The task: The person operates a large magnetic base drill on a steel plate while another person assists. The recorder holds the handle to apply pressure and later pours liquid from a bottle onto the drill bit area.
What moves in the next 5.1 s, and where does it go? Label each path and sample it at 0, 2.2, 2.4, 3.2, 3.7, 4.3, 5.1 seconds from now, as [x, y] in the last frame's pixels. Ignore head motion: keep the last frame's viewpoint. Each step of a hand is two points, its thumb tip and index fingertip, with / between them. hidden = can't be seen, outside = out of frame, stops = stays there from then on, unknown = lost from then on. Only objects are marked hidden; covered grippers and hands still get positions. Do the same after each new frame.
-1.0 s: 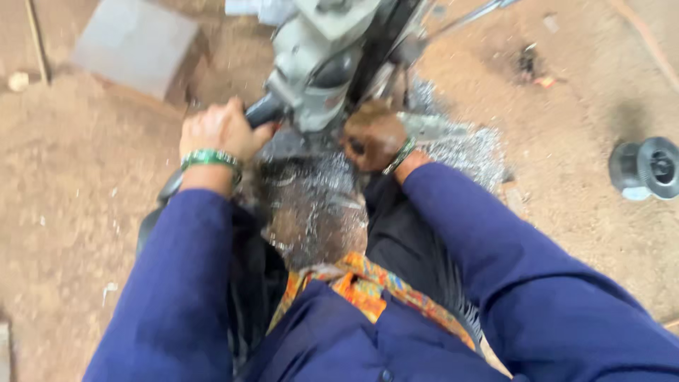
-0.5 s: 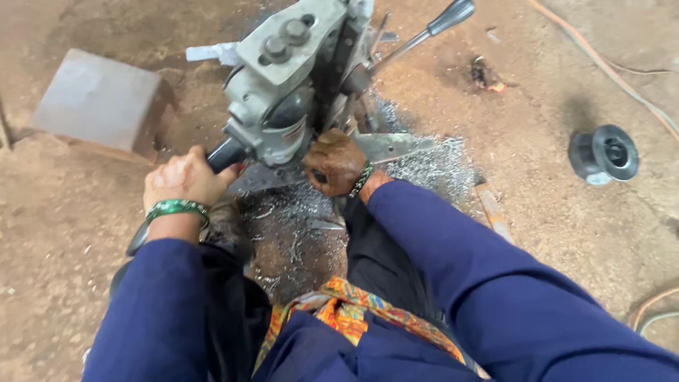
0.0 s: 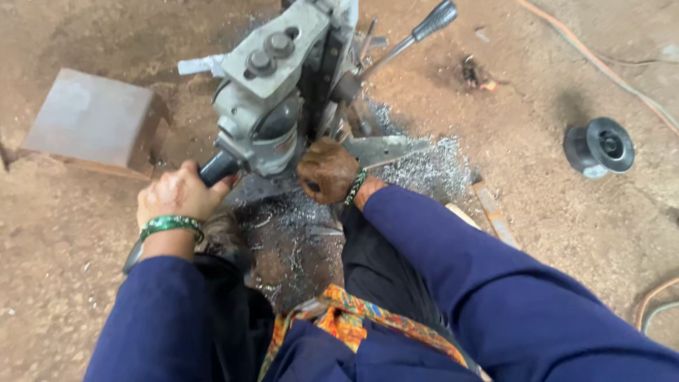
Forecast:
grey magnetic base drill: [284, 104] [284, 96] [267, 89] [247, 113] [246, 115] [246, 117] [241, 119]
right hand: [303, 179]/[306, 173] [270, 199]/[256, 182] [286, 201]/[273, 182] [271, 202]/[270, 191] [282, 218]/[282, 197] [281, 209]/[283, 191] [275, 205]/[284, 188]

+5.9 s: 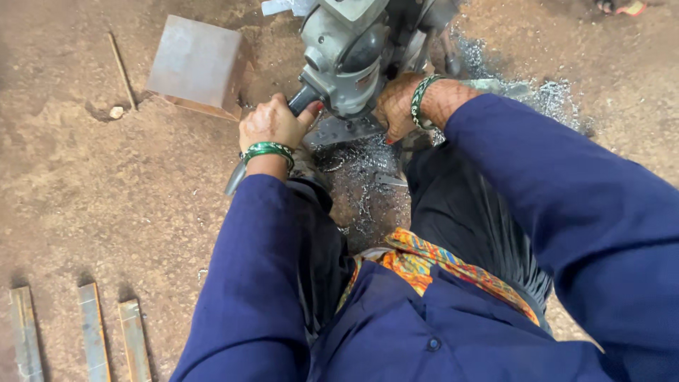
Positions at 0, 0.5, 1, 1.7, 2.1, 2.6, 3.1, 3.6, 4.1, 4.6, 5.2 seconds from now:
grey magnetic base drill: [366, 45] [366, 45] [361, 47] [360, 49] [357, 57] [356, 58] [353, 59] [354, 63] [353, 64] [350, 68] [349, 69]
right hand: [390, 142]/[393, 123] [392, 140]/[395, 121] [390, 140]/[391, 123] [397, 140]/[389, 122] [394, 138]/[380, 121] [395, 131]/[379, 119] [386, 132]/[374, 118] [381, 127]/[377, 119] [384, 125]/[378, 114] [381, 127]/[374, 115] [390, 125]/[389, 113]

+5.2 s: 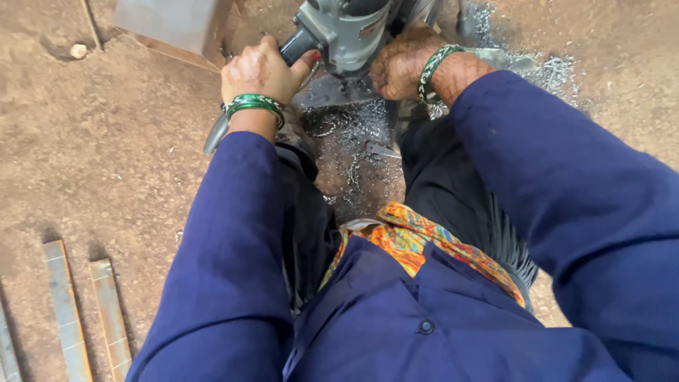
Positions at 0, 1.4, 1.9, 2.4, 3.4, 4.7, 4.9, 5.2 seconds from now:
grey magnetic base drill: [358, 24] [355, 31] [353, 34] [352, 37] [351, 43] stops
right hand: [395, 92]/[394, 79] [390, 89]/[386, 80] [386, 89]/[380, 79] [383, 88]/[375, 81] [385, 87]/[381, 81] [388, 89]/[381, 88] [386, 86]/[382, 83] [385, 86]/[380, 80]

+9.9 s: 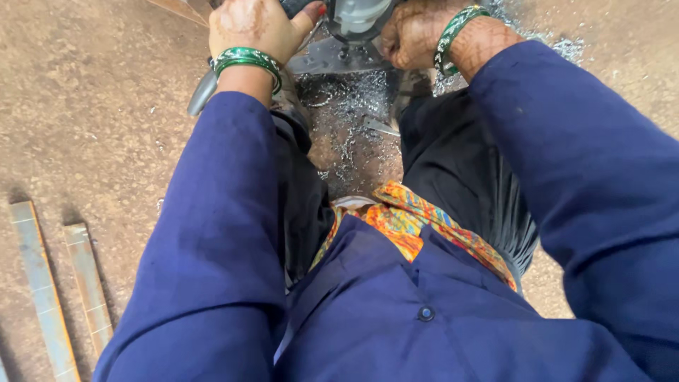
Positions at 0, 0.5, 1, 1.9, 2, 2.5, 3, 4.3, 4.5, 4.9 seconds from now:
right hand: [402, 55]/[394, 50] [398, 55]/[389, 46] [402, 58]/[391, 49] [401, 56]/[389, 49] [401, 57]/[389, 48] [396, 55]/[387, 46] [402, 53]/[391, 47] [398, 55]/[387, 42] [397, 52]/[386, 40] [394, 46]/[384, 35]

